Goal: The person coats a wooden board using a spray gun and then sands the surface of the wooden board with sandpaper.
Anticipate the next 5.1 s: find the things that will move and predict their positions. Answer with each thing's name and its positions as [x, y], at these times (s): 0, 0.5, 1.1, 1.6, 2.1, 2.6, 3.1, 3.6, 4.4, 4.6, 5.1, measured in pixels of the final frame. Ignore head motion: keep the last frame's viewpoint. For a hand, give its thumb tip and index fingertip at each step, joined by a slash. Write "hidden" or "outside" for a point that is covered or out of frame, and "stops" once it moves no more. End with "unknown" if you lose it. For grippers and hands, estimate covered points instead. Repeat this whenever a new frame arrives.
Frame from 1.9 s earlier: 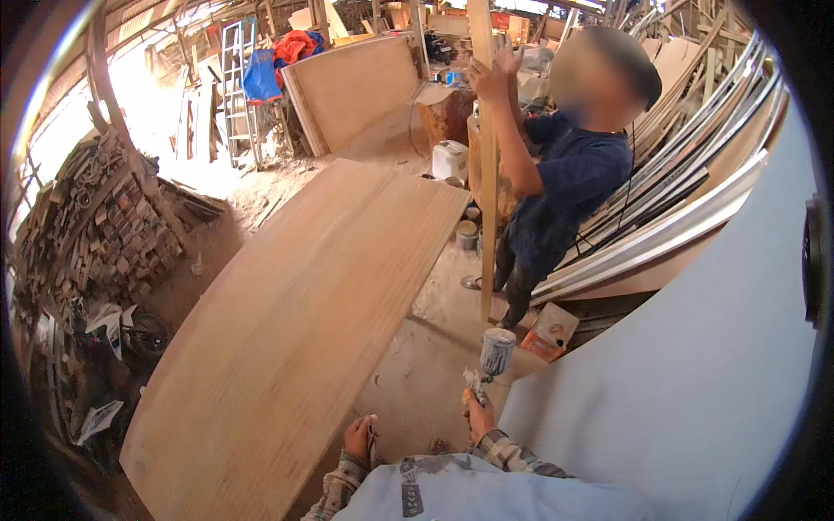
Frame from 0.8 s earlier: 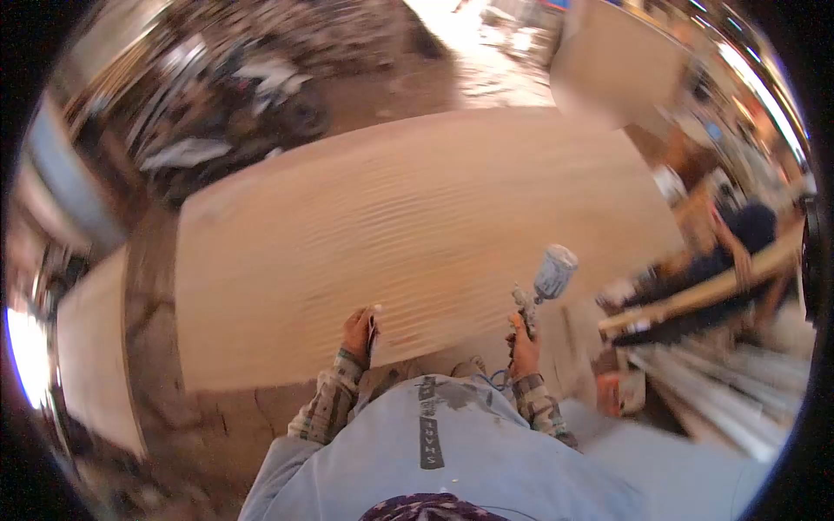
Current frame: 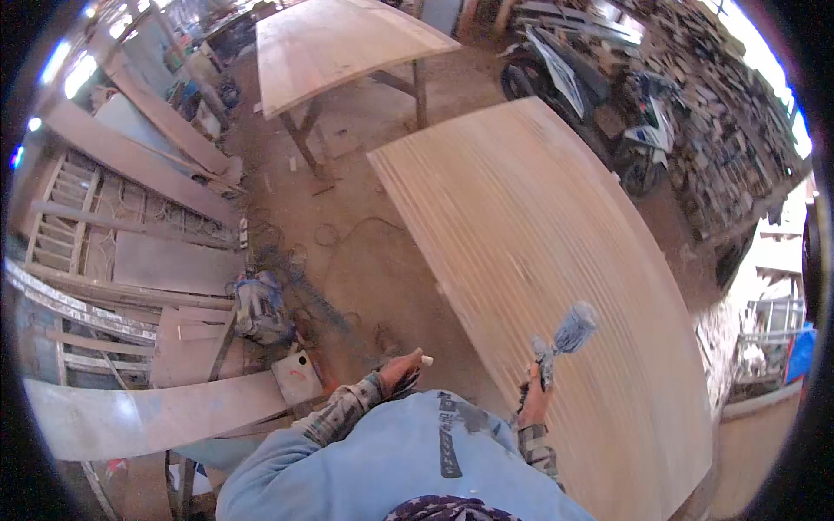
spray gun with metal cup: [559, 345] [483, 228] [399, 136] [436, 110] [483, 178] [496, 212] [493, 201] [500, 187] stops
dark red sandpaper: [408, 379] [280, 320] [282, 255] [278, 185] [272, 121] [309, 114] [310, 100] [295, 82] [281, 82] [277, 89] [268, 92]
grey-purple sandpaper square: hidden hidden hidden hidden hidden hidden [326, 144] [329, 111] [325, 94] stops
left hand: [418, 346]/[425, 365] [275, 293]/[290, 307] [261, 233]/[278, 228] [270, 164]/[283, 165] [274, 101]/[280, 110] [313, 98]/[316, 108] [315, 88]/[314, 95] [296, 75]/[299, 76] [276, 79]/[279, 81] [274, 84]/[278, 86] [262, 91]/[267, 91]
right hand: [536, 363]/[534, 363] [473, 278]/[473, 282] [371, 133]/[376, 141] [402, 84]/[404, 94] [446, 127]/[442, 138] [458, 160]/[469, 174] [434, 159]/[447, 174] [304, 73]/[309, 74] [291, 73]/[295, 73] [278, 89]/[281, 91] [269, 89]/[271, 93]

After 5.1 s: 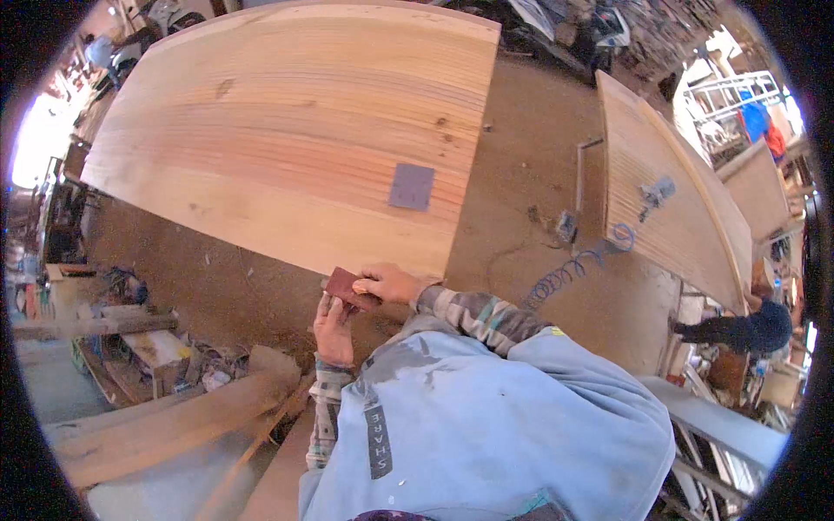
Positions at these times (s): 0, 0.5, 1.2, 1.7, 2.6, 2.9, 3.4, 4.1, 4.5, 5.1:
dark red sandpaper: [352, 289] [359, 249] [314, 233] [278, 231] [251, 166] [263, 152] [356, 74] [268, 79] [347, 85] [227, 82]
left hand: [337, 301]/[332, 285] [345, 255]/[336, 240] [294, 234]/[292, 211] [277, 250]/[286, 242] [244, 157]/[254, 155] [256, 146]/[263, 145] [239, 117]/[231, 107] [236, 119]/[228, 107] [207, 121]/[197, 113] [207, 119]/[197, 111]
right hand: [355, 285]/[357, 285] [395, 207]/[398, 189] [314, 236]/[314, 241] [285, 230]/[290, 231] [245, 165]/[253, 162] [257, 148]/[265, 144] [356, 75]/[360, 73] [266, 80]/[268, 77] [346, 87]/[348, 84] [225, 85]/[231, 84]

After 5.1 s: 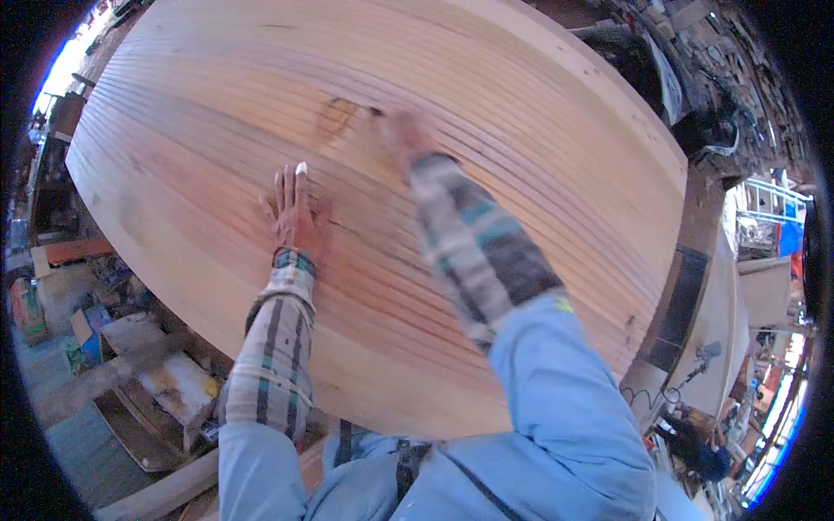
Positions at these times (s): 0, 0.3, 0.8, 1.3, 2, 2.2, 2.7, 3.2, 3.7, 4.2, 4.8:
dark red sandpaper: [375, 113] [594, 250] [298, 79] [580, 235] [602, 255] [603, 255] [602, 255] [598, 251] hidden hidden [541, 397]
left hand: [326, 197]/[300, 167] [324, 197]/[299, 167] [323, 200]/[297, 169] [313, 190]/[291, 159] [306, 183]/[290, 157] [312, 189]/[296, 160] unknown
right hand: [374, 124]/[382, 118] [593, 251]/[593, 246] [298, 80]/[305, 82] [578, 240]/[579, 233] [602, 261]/[607, 258] [604, 261]/[609, 260] [600, 259]/[607, 255] [598, 257]/[603, 256] [670, 326]/[670, 320] [705, 419]/[703, 417] [537, 398]/[544, 388]

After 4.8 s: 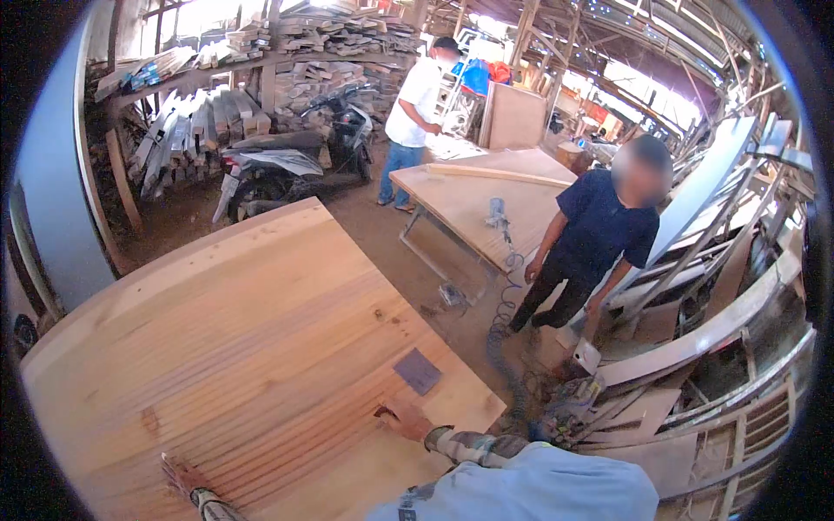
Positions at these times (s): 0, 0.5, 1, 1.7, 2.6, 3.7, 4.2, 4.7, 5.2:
dark red sandpaper: [384, 413] [383, 411] [400, 372] hidden [356, 433] [364, 431] [367, 383] [343, 388] [375, 390]
left hand: [179, 464]/[160, 456] [182, 460]/[162, 454] [180, 460]/[160, 453] [181, 461]/[161, 455] [345, 440]/[345, 430] [362, 439]/[364, 431] [359, 391]/[366, 387] [337, 398]/[341, 392] [365, 396]/[371, 396]
right hand: [381, 417]/[379, 409] [384, 413]/[382, 407] [402, 376]/[401, 367] [439, 336]/[440, 327] [377, 423]/[373, 417] [634, 284]/[649, 282] [414, 382]/[404, 353] [402, 404]/[394, 410] [439, 372]/[425, 383]

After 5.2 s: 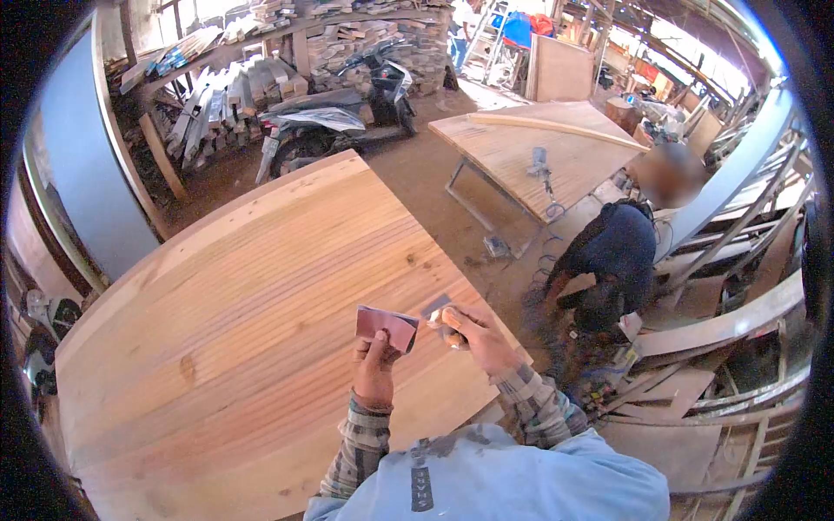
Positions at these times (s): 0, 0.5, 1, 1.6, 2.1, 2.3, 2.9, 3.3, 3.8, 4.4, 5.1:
dark red sandpaper: [387, 328] [305, 363] [354, 381] [347, 388] [369, 376] [365, 388] [356, 386] [363, 383] [399, 376] [394, 378] hidden
left hand: [377, 334]/[383, 334] [299, 368]/[302, 362] [345, 383]/[352, 375] [339, 388]/[347, 381] [360, 377]/[366, 369] [356, 388]/[361, 379] [346, 389]/[351, 383] [354, 386]/[359, 377] [383, 381]/[394, 376] [396, 394]/[405, 388] [387, 398]/[389, 386]
right hand: [447, 312]/[434, 323] [508, 290]/[496, 297] [489, 283]/[502, 266] [728, 161]/[734, 171] [517, 263]/[515, 257] [428, 354]/[430, 352] [650, 174]/[652, 164] [590, 185]/[576, 189] [453, 280]/[449, 274] [386, 379]/[378, 383] [577, 238]/[574, 237]

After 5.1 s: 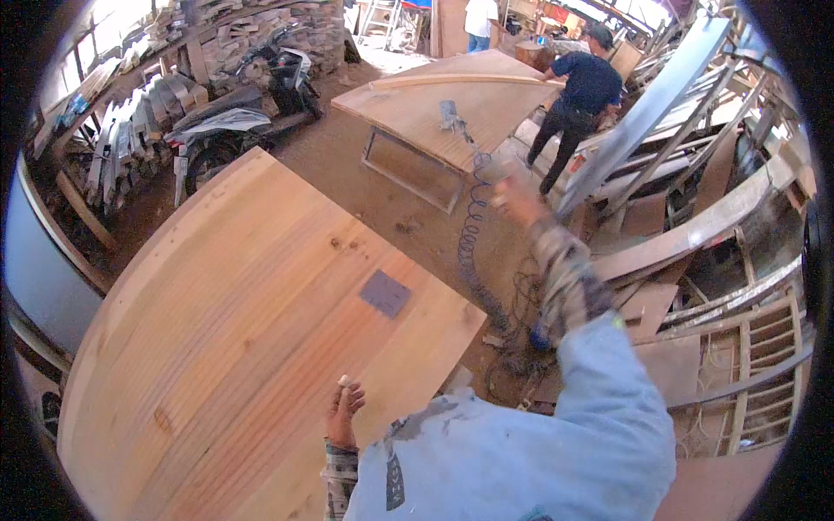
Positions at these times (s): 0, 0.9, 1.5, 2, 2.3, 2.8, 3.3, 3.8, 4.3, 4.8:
dark red sandpaper: hidden [355, 365] [278, 404] [308, 237] [225, 326] [259, 283] [167, 387] [309, 229] [184, 365] [350, 193]
left hand: [347, 394]/[347, 380] [344, 382]/[342, 373] [262, 415]/[253, 412] [215, 417]/[196, 417] stops
right hand: [501, 182]/[498, 181] [352, 375]/[350, 368] [273, 409]/[271, 407] [313, 239]/[309, 236] [229, 328]/[225, 324] [264, 287]/[263, 285] [169, 391]/[166, 389] [311, 240]/[308, 238] [193, 360]/[193, 358] [353, 193]/[353, 191]

